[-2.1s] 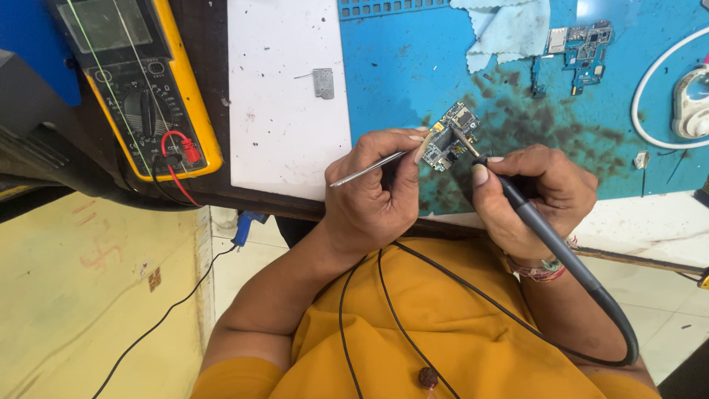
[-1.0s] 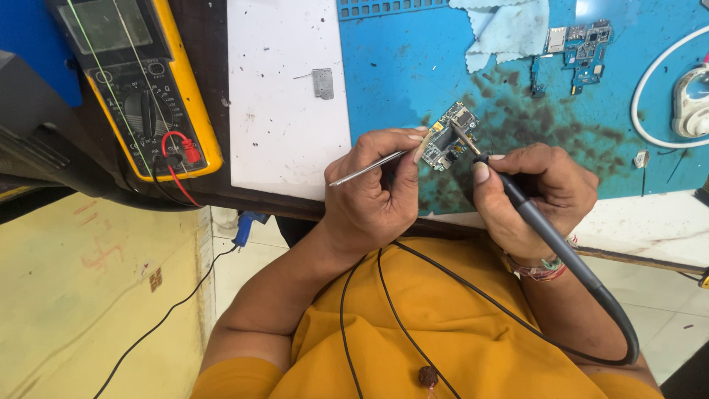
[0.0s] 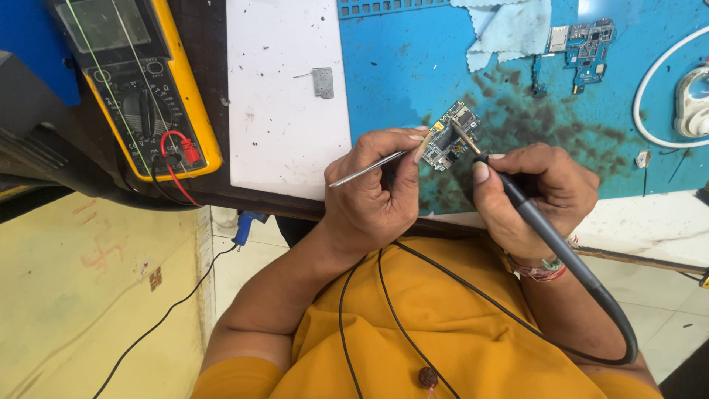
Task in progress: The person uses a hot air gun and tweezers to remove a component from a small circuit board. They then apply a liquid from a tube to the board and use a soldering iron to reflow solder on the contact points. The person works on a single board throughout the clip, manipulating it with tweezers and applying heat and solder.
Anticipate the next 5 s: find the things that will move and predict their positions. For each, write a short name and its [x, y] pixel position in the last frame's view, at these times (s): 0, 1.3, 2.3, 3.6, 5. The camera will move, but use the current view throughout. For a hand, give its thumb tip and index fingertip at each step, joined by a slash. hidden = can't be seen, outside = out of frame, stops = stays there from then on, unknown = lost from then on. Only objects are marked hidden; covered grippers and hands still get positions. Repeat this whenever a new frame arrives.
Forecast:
grey soldering iron: [532, 214] [532, 216] [533, 216] [535, 215] [515, 205]
right hand: [484, 162]/[502, 165] [482, 164]/[501, 169] [486, 163]/[505, 169] [486, 164]/[503, 168] [484, 155]/[496, 135]

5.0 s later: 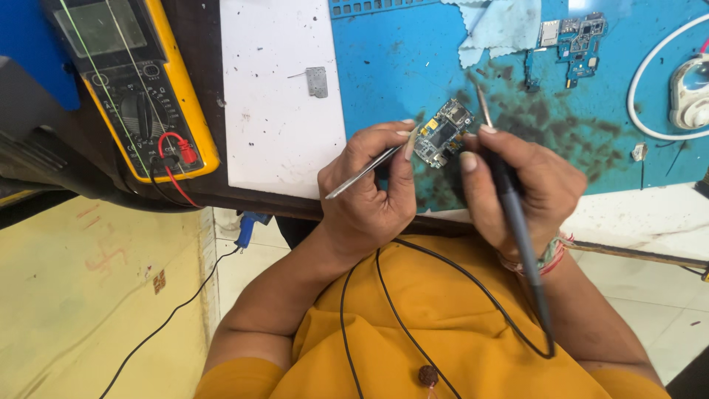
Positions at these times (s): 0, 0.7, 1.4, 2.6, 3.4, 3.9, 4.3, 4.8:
grey soldering iron: [510, 202] [490, 192] [521, 213] [517, 216] [517, 216] [519, 214] [533, 202] [546, 201]
small circuit board with yellow parts: [443, 133] [448, 118] [447, 125] stops
right hand: [478, 152]/[489, 131] [446, 150]/[479, 110] [475, 166]/[487, 161] [464, 168]/[476, 161] [463, 168]/[477, 163] [474, 166]/[487, 160] [497, 153]/[517, 148] [506, 144]/[517, 140]

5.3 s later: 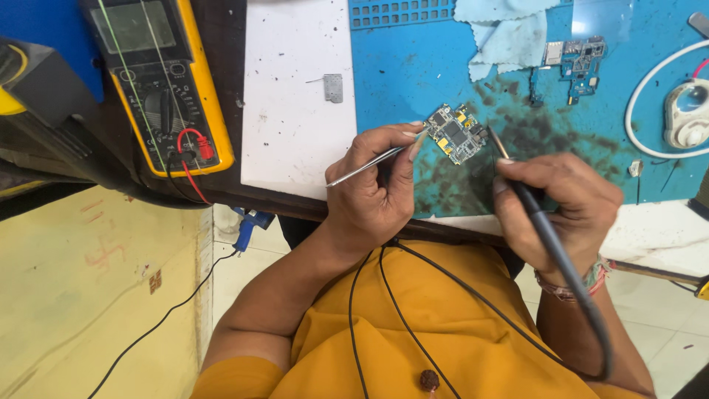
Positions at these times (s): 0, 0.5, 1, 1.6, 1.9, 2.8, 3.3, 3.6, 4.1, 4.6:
grey soldering iron: [541, 222] [531, 219] [529, 221] stops
right hand: [508, 186]/[511, 164] [490, 172]/[508, 165] [478, 172]/[497, 171] stops

